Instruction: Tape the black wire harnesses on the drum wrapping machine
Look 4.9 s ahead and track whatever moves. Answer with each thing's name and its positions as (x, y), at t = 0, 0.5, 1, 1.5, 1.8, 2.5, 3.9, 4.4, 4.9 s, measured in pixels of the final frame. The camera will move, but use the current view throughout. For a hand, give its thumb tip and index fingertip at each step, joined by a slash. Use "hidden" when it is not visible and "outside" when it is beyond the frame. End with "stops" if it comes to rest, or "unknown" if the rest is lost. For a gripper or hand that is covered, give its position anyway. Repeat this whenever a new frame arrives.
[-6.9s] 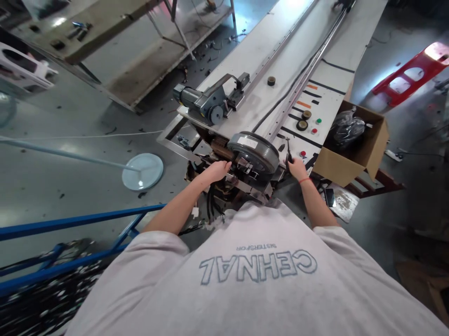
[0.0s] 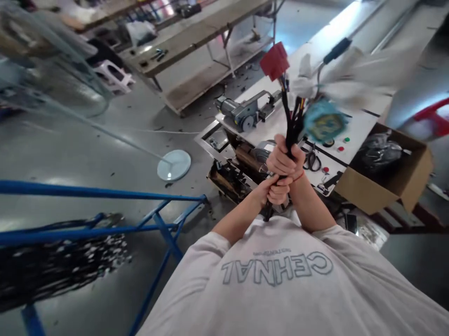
black wire harness with coloured connectors: (279, 182) (260, 190) (255, 184) (262, 172) (260, 168) (256, 173) (281, 154) hidden hidden
sliding metal clamp with long lever: hidden (314, 116) (314, 116) (314, 116) (314, 116) (314, 116) (314, 116) (313, 119) (296, 139)
grey tape wrapping drum: (263, 153) (263, 153) (263, 153) (263, 153) (270, 157) (276, 160) stops
left hand: (282, 169)/(278, 184) (249, 209)/(246, 213) (253, 188)/(253, 193) (266, 173)/(263, 178) (261, 167)/(259, 171) (253, 171)/(253, 173) (272, 169)/(275, 169) unknown
right hand: (292, 143)/(279, 150) (277, 151)/(280, 158) (271, 159)/(271, 163) (263, 169)/(262, 170) unknown

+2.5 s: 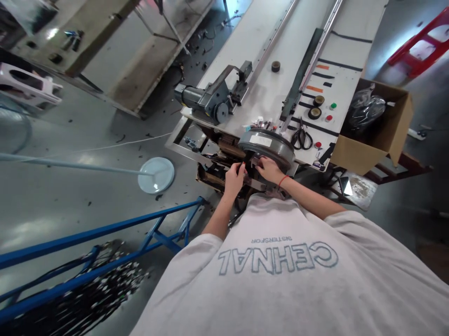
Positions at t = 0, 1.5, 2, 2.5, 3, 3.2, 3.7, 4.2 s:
black wire harness with coloured connectors: (247, 166) (268, 137) hidden hidden (246, 184) (246, 184) (238, 198) (241, 193)
sliding metal clamp with long lever: (295, 86) (295, 86) (296, 88) (284, 113) (302, 93) stops
left hand: (243, 165)/(245, 166) (263, 156)/(265, 155) unknown
right hand: (257, 168)/(257, 168) (288, 133)/(286, 143) (276, 80)/(283, 82) (278, 102)/(281, 111) (327, 107)/(326, 106) (326, 112)/(326, 109) (324, 116)/(327, 108) (314, 142)/(335, 140)

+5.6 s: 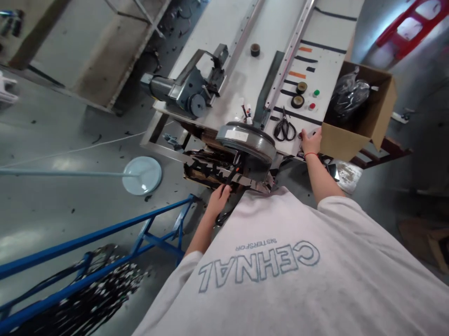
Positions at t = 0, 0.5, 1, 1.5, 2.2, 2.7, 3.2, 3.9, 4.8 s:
black wire harness with coloured connectors: (231, 175) (236, 167) (240, 170) (237, 172) (236, 172) (241, 171) (239, 173) (243, 166) (238, 164)
left hand: (229, 184)/(230, 191) (234, 177)/(238, 184) (241, 181)/(240, 188) (236, 188)/(234, 196) (237, 176)/(239, 183) (241, 186)/(239, 192) (235, 188)/(232, 198) (244, 173)/(245, 181) (242, 171)/(242, 176)

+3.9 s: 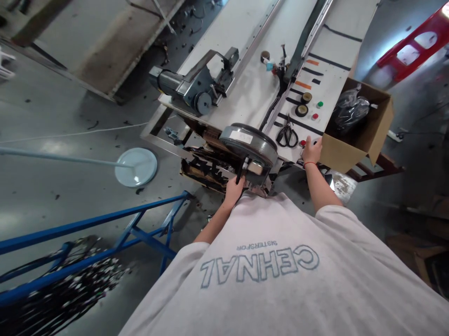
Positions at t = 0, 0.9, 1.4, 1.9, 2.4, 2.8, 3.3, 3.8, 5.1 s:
black wire harness with coloured connectors: (243, 168) (237, 167) (237, 176) (236, 179) (240, 170) (237, 173) (246, 171) (247, 168) (264, 110)
left hand: (243, 176)/(242, 184) (241, 173)/(241, 179) (238, 188)/(238, 193) (237, 192)/(238, 195) (235, 170)/(240, 185) (237, 183)/(237, 193) (247, 177)/(245, 192) (251, 172)/(251, 189) (232, 175)/(232, 184)

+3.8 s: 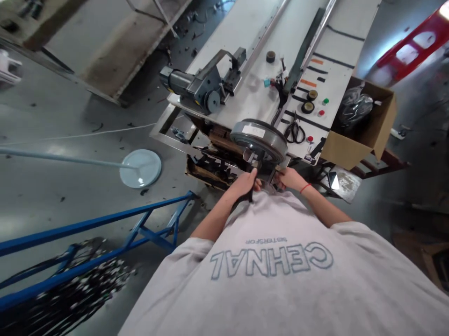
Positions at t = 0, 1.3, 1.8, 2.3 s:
black wire harness with coloured connectors: (257, 164) (273, 107) stops
left hand: (260, 169)/(260, 186) (239, 174)/(239, 183) (228, 162)/(231, 168) (273, 165)/(272, 168)
right hand: (276, 177)/(276, 183) (283, 146)/(285, 136) (259, 119)/(272, 128) unknown

